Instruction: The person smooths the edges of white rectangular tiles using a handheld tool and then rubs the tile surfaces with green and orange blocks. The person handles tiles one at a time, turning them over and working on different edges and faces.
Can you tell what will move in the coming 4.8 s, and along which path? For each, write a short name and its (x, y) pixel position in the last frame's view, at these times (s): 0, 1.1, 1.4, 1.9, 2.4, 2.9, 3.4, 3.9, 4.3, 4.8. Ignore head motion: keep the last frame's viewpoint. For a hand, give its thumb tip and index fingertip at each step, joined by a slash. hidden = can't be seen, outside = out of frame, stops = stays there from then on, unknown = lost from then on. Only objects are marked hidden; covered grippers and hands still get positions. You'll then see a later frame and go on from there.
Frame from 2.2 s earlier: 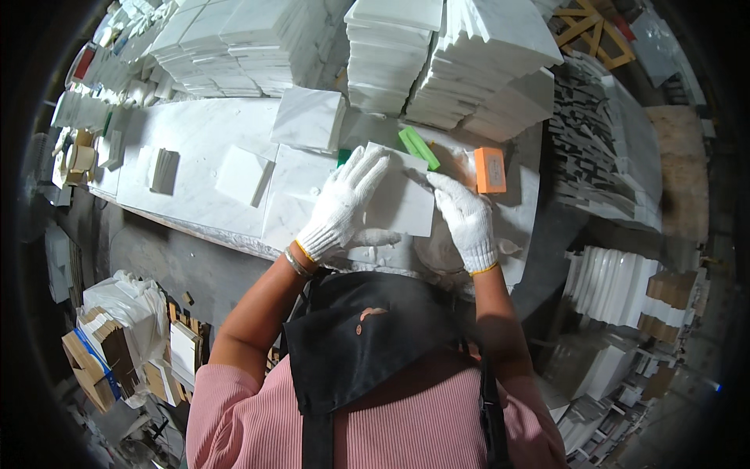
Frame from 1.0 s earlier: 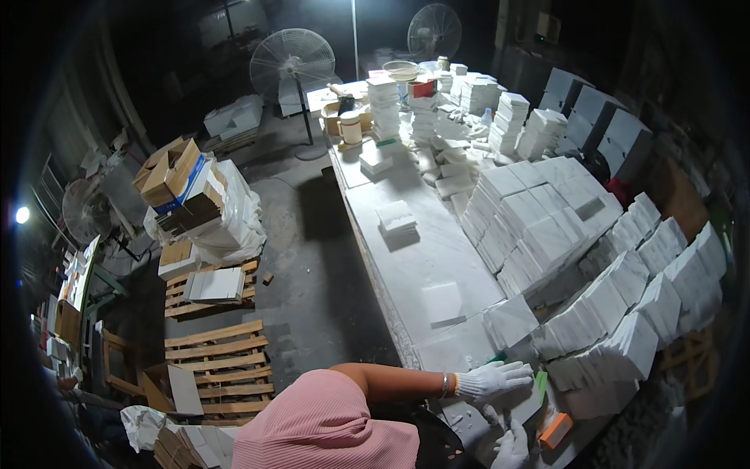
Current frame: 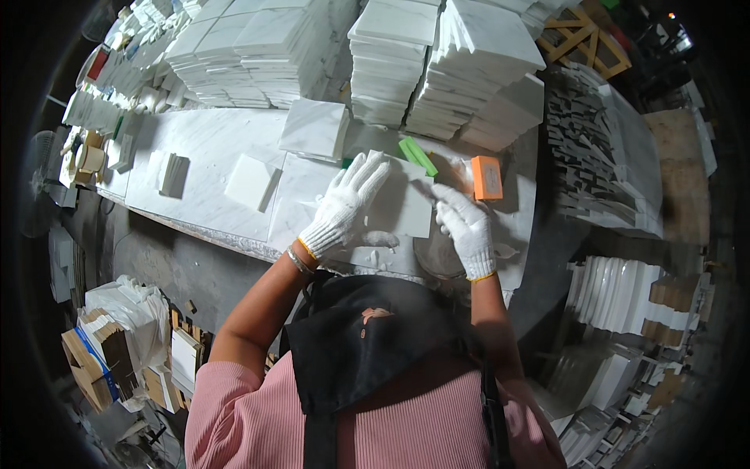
white marble tile: (395, 196) (395, 183) (388, 176) (405, 195) (400, 194) (405, 203) (411, 205) (405, 204) (402, 200) (411, 207)
flat metal scraper blade: (424, 189) (455, 214) (455, 211) (465, 191) (401, 166) (374, 176) (383, 184) (421, 198) (401, 174) (382, 193)
left hand: (375, 217)/(383, 164) (396, 211)/(404, 177) (369, 196)/(379, 169) (376, 188)/(392, 173) (385, 200)/(393, 163) (388, 202)/(396, 170) (386, 203)/(386, 186) stops
right hand: (442, 210)/(436, 192) (458, 236)/(457, 216) (452, 228)/(450, 230) (475, 205)/(465, 199) (424, 174)/(409, 152) (401, 179)/(379, 162) (411, 188)/(388, 170) (450, 212)/(426, 189) (430, 181)/(406, 162) (419, 198)/(386, 180)

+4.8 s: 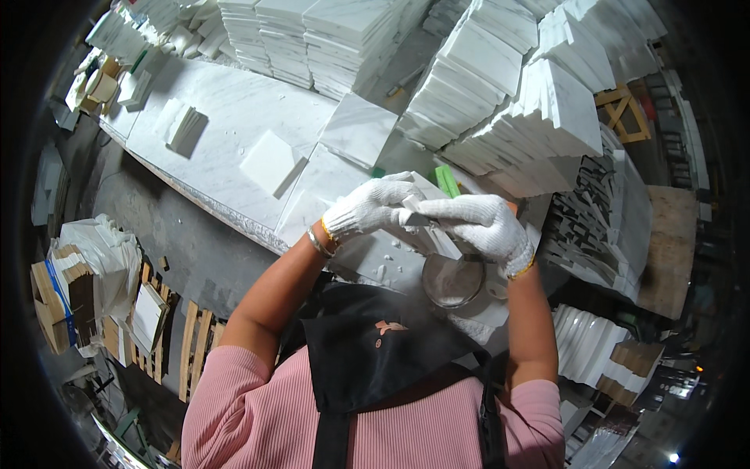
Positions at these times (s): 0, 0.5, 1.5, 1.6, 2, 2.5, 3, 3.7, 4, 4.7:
white marble tile: (435, 236) (429, 224) (428, 225) (425, 229) (435, 228) (435, 228) (424, 235) (437, 225) (445, 219) (449, 218)
flat metal scraper blade: (418, 219) (454, 211) (449, 191) (442, 197) (458, 192) (459, 190) (433, 210) (465, 186) (390, 238) (406, 227)
left hand: (410, 227)/(416, 212) (413, 226)/(415, 212) (420, 238)/(435, 212) (417, 239)/(432, 215) (425, 240)/(440, 215) (424, 240)/(437, 214) (420, 240)/(442, 217) (425, 238)/(444, 208) (421, 242)/(429, 215) (415, 242)/(430, 215)
right hand: (451, 233)/(426, 209) (477, 232)/(465, 204) (456, 221)/(458, 193) (450, 227)/(450, 200) (464, 223)/(466, 196) (461, 223)/(462, 198) (443, 237)/(449, 206) (473, 215)/(476, 185) (420, 258)/(418, 228) (425, 253)/(425, 224)

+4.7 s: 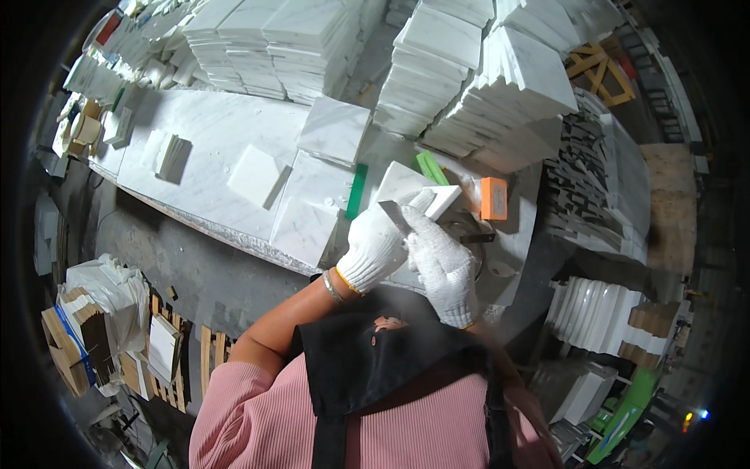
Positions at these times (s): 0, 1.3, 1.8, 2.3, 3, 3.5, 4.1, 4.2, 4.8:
white marble tile: (439, 203) (416, 210) (420, 219) (427, 221) (431, 212) (429, 217) (434, 204) (434, 206) (439, 231)
flat metal scraper blade: (394, 216) (448, 180) (425, 189) (428, 197) (432, 186) (425, 190) (473, 186) (493, 191) (408, 206)
left hand: (409, 232)/(420, 202) (408, 231)/(424, 193) (421, 228)/(431, 202) (420, 230)/(428, 200) (421, 224)/(432, 197) (424, 226)/(432, 200) (419, 223)/(431, 193) (417, 226)/(430, 197) (418, 239)/(430, 204)
right hand: (417, 239)/(413, 210) (462, 206)/(456, 180) (445, 211)/(438, 185) (428, 229)/(422, 209) (450, 209)/(447, 180) (442, 214)/(435, 188) (478, 215)/(484, 180) (489, 216)/(494, 186) (438, 214)/(418, 188)

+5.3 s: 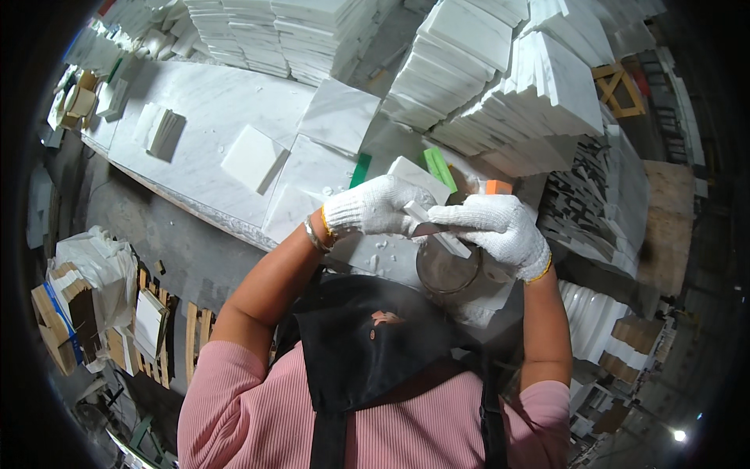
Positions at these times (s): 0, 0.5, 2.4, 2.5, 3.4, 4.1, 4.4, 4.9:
white marble tile: (442, 234) (442, 237) (420, 218) (417, 217) (296, 233) (329, 250) (352, 246) (372, 244)
flat metal scraper blade: (427, 229) (417, 227) (492, 227) (491, 231) (452, 255) (413, 265) (420, 262) (448, 234)
left hand: (416, 232)/(425, 218) (420, 234)/(429, 215) (413, 235)/(416, 215) (409, 232)/(411, 213) (271, 217)/(278, 206) (321, 248)/(326, 224) (339, 258)/(345, 234) (358, 261)/(369, 232)
right hand: (455, 234)/(433, 210) (463, 229)/(425, 207) (492, 252)/(490, 225) (492, 255)/(490, 230) (452, 266)/(449, 262) (405, 274)/(410, 263) (410, 273)/(413, 254) (442, 246)/(450, 216)

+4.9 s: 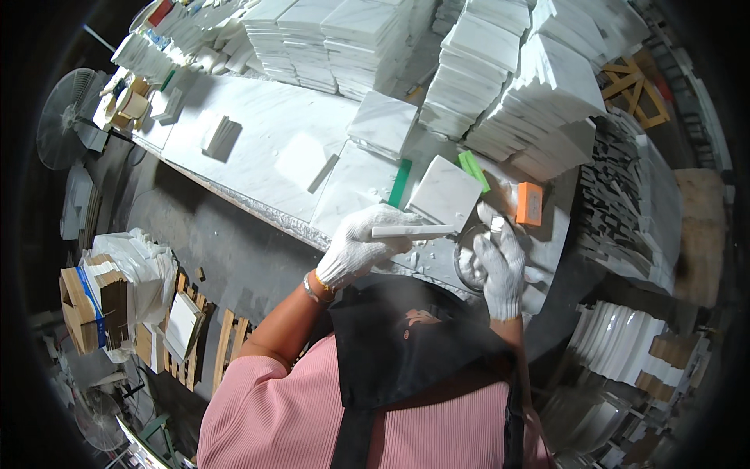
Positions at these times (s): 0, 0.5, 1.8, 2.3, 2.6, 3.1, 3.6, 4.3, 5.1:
white marble tile: (412, 232) (397, 213) (457, 213) (455, 213) (450, 218) (451, 222) (452, 223) (455, 222) (459, 222)
flat metal scraper blade: (483, 227) (481, 230) (502, 254) (516, 247) (474, 193) (467, 193) (466, 189) (467, 192) (478, 190)
left hand: (399, 248)/(409, 222) (397, 229)/(393, 205) (451, 230)/(456, 204) (449, 230)/(456, 208) (448, 232)/(459, 210) (455, 234)/(467, 212) stops
right hand: (477, 238)/(484, 211) (468, 244)/(458, 230) (503, 271)/(506, 258) (514, 263)/(520, 244) (488, 218)/(491, 198) (480, 218)/(481, 201) (480, 213)/(479, 192) (484, 215)/(483, 193) (492, 212)/(488, 188)

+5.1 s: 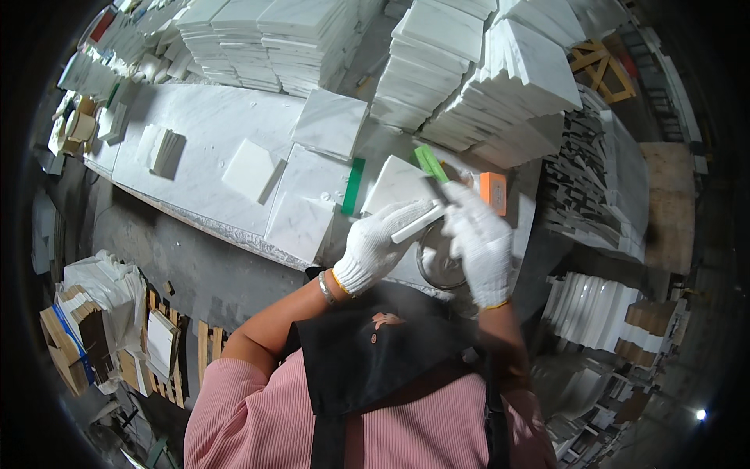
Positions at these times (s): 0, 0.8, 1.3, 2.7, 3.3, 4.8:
white marble tile: (418, 224) (418, 217) (420, 216) (369, 261) (430, 263) (446, 265)
flat metal scraper blade: (436, 190) (452, 213) (418, 252) (450, 250) (482, 263) (465, 264)
left hand: (417, 233)/(428, 212) (416, 234)/(422, 209) (412, 236)/(419, 207) (364, 264)/(364, 246) (420, 275)/(426, 258) (438, 276)/(443, 257)
right hand: (453, 213)/(448, 187) (462, 241)/(465, 210) (440, 274)/(432, 246) (462, 263)/(462, 252) (503, 275)/(498, 263) (486, 281)/(486, 266)

